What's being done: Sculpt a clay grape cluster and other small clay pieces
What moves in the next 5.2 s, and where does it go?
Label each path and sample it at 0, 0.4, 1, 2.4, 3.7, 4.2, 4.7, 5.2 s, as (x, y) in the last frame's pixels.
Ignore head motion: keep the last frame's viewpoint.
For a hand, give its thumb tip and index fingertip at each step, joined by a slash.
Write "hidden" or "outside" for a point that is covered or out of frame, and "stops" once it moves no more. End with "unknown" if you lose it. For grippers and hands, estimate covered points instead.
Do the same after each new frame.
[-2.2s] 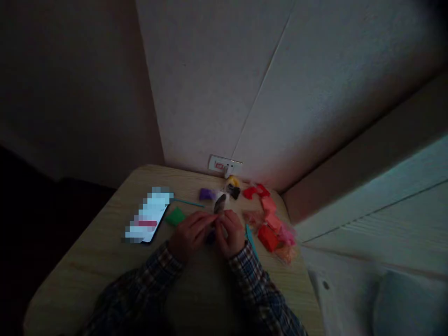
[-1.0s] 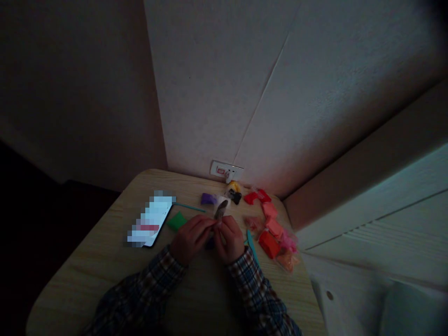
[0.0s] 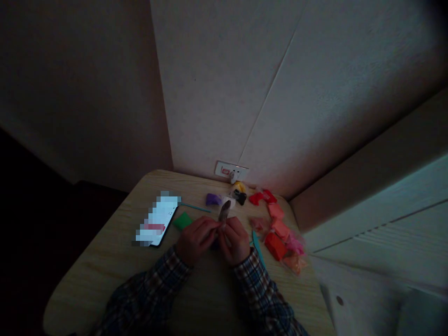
clear bag of dark brown clay: (225, 211) (224, 210) (227, 209) (218, 224) (212, 226) (212, 226) (211, 225) (215, 218)
left hand: (214, 227)/(222, 227) (215, 226)/(221, 229) (216, 223)/(218, 224) (220, 229)/(221, 218) (215, 223)/(219, 225) (215, 222)/(218, 226) (214, 222)/(216, 225) (212, 220)/(219, 215)
right hand: (221, 230)/(216, 234) (222, 230)/(217, 236) (220, 233)/(217, 239) (233, 226)/(231, 236) (219, 224)/(221, 226) (220, 222)/(223, 230) (226, 221)/(223, 224) (242, 212)/(240, 212)

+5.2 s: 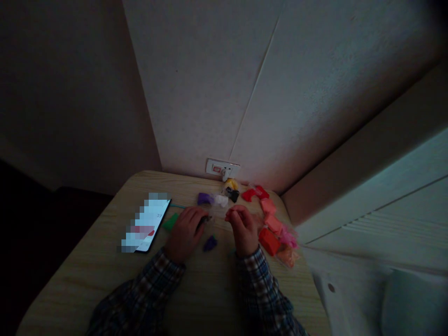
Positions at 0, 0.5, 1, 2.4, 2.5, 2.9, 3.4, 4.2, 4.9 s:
small piece of brown clay: (227, 217) (230, 217) (231, 214) (211, 227) (211, 227) (210, 228) (210, 224) (211, 219) (215, 217)
left hand: (203, 221)/(209, 216) (206, 220)/(209, 214) (203, 222)/(206, 213) (210, 230)/(211, 229) (211, 229)/(211, 230) (210, 229)/(209, 231) (206, 223)/(207, 224) (202, 218)/(201, 221) (207, 228)/(203, 230)
right hand: (233, 212)/(231, 211) (234, 212)/(233, 211) (237, 211)/(235, 208) (212, 226)/(210, 226) (213, 226)/(210, 225) (214, 227)/(208, 226) (214, 229)/(203, 220) (222, 226)/(210, 220) (227, 222)/(216, 219)

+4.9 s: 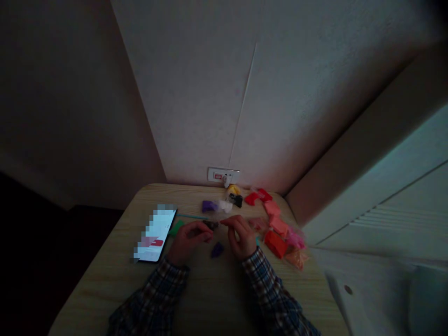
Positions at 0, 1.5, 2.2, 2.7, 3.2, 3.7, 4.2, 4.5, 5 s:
small piece of brown clay: (220, 223) hidden hidden hidden (214, 235) (215, 235) (216, 237) (213, 237) hidden
right hand: (232, 228)/(221, 225) (215, 243)/(209, 231) (219, 237)/(214, 235) (219, 237)/(214, 235) (217, 237)/(214, 235) (217, 239)/(214, 236) (221, 238)/(214, 236) (220, 238)/(213, 236) (221, 234)/(209, 227)

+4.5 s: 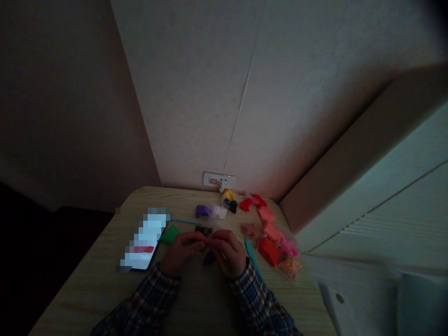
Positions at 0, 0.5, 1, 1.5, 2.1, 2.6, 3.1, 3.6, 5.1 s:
left hand: (208, 244)/(207, 246) (203, 234)/(204, 235) (204, 235)/(205, 238) (205, 237)/(203, 235) (204, 237)/(204, 238) (207, 237)/(202, 244) (209, 244)/(208, 246) stops
right hand: (213, 245)/(205, 243) (213, 241)/(201, 233) (217, 246)/(202, 234) (217, 247)/(202, 234) (217, 249)/(201, 235) (221, 244)/(207, 232) (212, 248)/(206, 240) (210, 248)/(206, 246) (212, 246)/(207, 245)

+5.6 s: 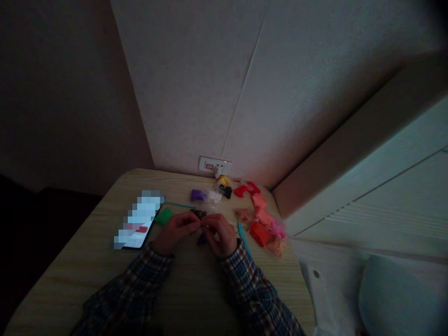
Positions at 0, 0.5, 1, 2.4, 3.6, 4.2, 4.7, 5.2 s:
left hand: (200, 224)/(195, 229) (201, 225)/(198, 227) (201, 224)/(197, 228) (200, 224)/(199, 225) (202, 222)/(199, 228) (202, 224)/(201, 227) (197, 202)/(195, 211) (213, 178)/(198, 179)
right hand: (204, 228)/(200, 226) (205, 227)/(200, 226) (204, 228)/(200, 225) (202, 229)/(198, 223) (203, 228)/(199, 223) (203, 229)/(200, 224) (219, 216)/(213, 207) (261, 176)/(247, 170)

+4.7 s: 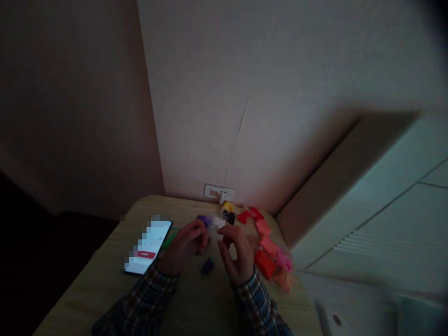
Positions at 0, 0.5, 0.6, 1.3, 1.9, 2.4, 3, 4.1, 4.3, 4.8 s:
small piece of brown clay: hidden hidden hidden hidden (233, 212) (224, 216) (220, 217) (221, 213) (221, 215) (225, 217)
left hand: (203, 230)/(202, 237) (214, 217)/(205, 215) (214, 215)/(206, 208) (186, 195)/(181, 195) (214, 205)/(210, 210) (220, 213)/(217, 198) (225, 214)/(220, 199) (220, 211)/(222, 215) (220, 213)/(220, 216) (222, 214)/(227, 217)
right hand: (221, 243)/(217, 235) (248, 213)/(238, 209) (249, 207)/(239, 202) (282, 199)/(276, 196) (239, 213)/(230, 204) (225, 216)/(219, 210) (219, 217)/(220, 220) (236, 212)/(238, 218) (235, 214)/(235, 208) (226, 217)/(225, 219)

